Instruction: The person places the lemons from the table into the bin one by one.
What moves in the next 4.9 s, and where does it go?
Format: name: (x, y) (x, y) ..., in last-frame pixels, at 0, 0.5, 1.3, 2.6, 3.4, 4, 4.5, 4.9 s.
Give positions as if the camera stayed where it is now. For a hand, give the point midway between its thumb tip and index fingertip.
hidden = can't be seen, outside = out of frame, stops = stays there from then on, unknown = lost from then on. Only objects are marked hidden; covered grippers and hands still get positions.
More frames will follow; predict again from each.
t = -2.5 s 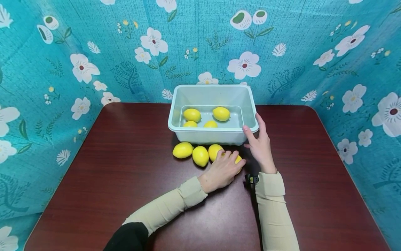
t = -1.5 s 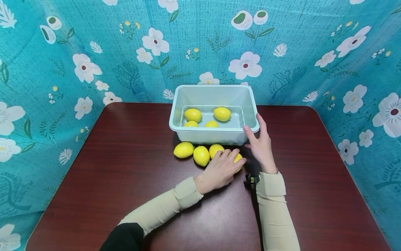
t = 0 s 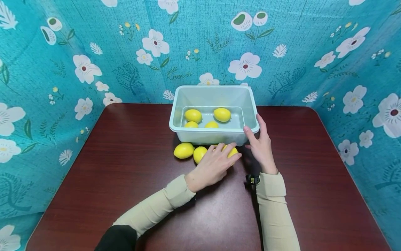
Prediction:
yellow lemon: (231, 155) (230, 152) (226, 141) (228, 124) (230, 119) (233, 119) stops
left hand: (237, 160) (236, 158) (233, 144) (234, 125) (236, 119) (238, 119) stops

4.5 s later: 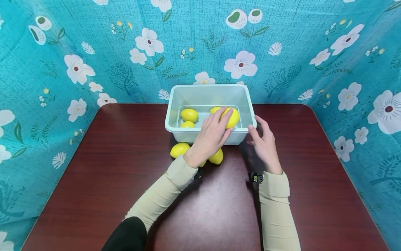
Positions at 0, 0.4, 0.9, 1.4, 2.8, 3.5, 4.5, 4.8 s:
left hand: (235, 120) (236, 120) (238, 121) (233, 127) (208, 154) (189, 155) stops

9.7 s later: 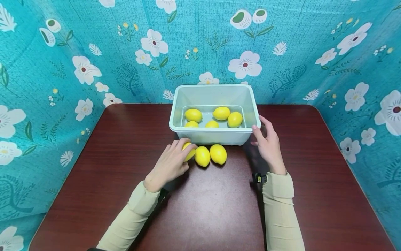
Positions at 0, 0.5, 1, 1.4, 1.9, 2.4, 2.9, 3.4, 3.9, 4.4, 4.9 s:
yellow lemon: (188, 151) (192, 150) (194, 149) (196, 147) (198, 141) (200, 139) (206, 137) (213, 135) (218, 133) (222, 131) (226, 129)
left hand: (194, 154) (197, 153) (200, 152) (203, 151) (203, 145) (206, 141) (212, 140) (220, 137) (225, 135) (229, 134) (233, 132)

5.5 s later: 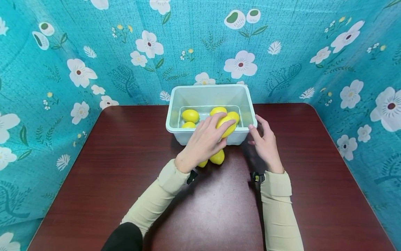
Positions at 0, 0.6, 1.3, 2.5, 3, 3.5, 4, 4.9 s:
yellow lemon: (226, 127) (226, 121) (223, 118) (225, 118) (225, 117) (231, 128) hidden hidden
left hand: (233, 129) (231, 123) (229, 120) (230, 121) (230, 120) (223, 122) (213, 124) (203, 138)

